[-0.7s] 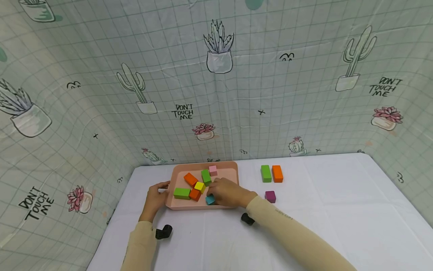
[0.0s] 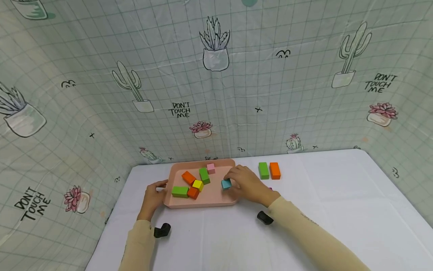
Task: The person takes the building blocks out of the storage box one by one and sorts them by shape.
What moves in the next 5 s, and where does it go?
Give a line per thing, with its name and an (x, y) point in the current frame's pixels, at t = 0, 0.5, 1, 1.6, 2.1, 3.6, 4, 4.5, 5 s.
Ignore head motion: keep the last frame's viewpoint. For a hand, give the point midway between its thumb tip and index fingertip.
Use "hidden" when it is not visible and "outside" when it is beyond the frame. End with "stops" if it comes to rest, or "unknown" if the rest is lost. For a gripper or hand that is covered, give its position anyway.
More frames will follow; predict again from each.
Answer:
teal cube block: (226, 184) (261, 179) (278, 184) (281, 190) stops
right hand: (229, 184) (263, 179) (280, 183) (283, 189) (281, 192) (272, 191) (257, 188) (232, 180) (217, 178)

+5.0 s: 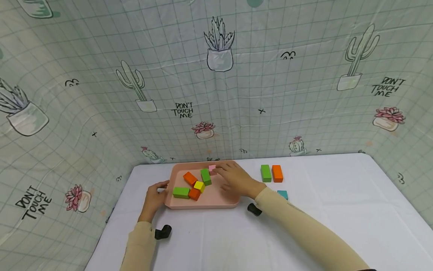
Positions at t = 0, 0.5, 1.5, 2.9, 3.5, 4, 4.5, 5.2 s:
green rectangular block: (206, 177) (206, 177) (206, 178) (224, 176) (258, 175) (289, 175) stops
right hand: (219, 180) (212, 175) (208, 177) (223, 176) (258, 174) (288, 174) stops

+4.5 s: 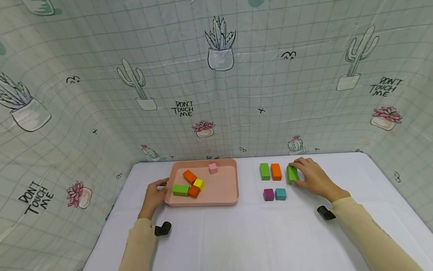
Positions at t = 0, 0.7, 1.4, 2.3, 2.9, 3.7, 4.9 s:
right hand: (291, 173) (288, 172) (286, 171) (286, 174) (273, 175) (244, 174) (211, 169)

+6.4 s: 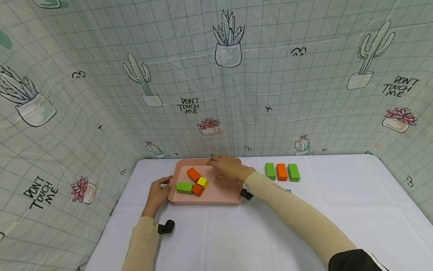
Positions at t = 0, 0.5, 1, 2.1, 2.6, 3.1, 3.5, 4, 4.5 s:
pink cube block: hidden hidden hidden hidden (239, 166) (273, 166) (295, 177) (302, 193) (301, 195)
right hand: (213, 171) (213, 171) (216, 172) (228, 171) (237, 166) (273, 166) (294, 175) (302, 190) (299, 194)

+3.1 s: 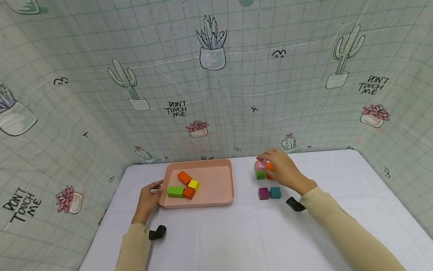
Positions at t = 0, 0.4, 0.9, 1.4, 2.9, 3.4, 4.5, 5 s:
pink cube block: (261, 165) (282, 174) (290, 189) stops
right hand: (261, 164) (281, 172) (289, 187) (287, 190) (242, 189) (220, 186) (200, 181) (199, 180)

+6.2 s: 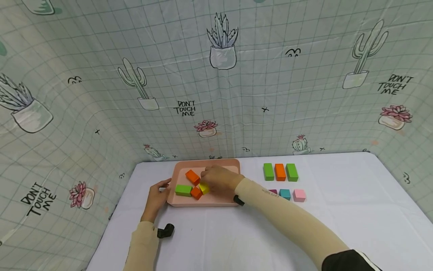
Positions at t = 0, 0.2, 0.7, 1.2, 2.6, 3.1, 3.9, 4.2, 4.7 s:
yellow cube block: (204, 188) (205, 191) (213, 186) (232, 182) (297, 186) (308, 189) (314, 195) stops
right hand: (207, 186) (208, 188) (216, 183) (235, 182) (301, 186) (311, 189) (315, 194) (314, 194) (303, 188)

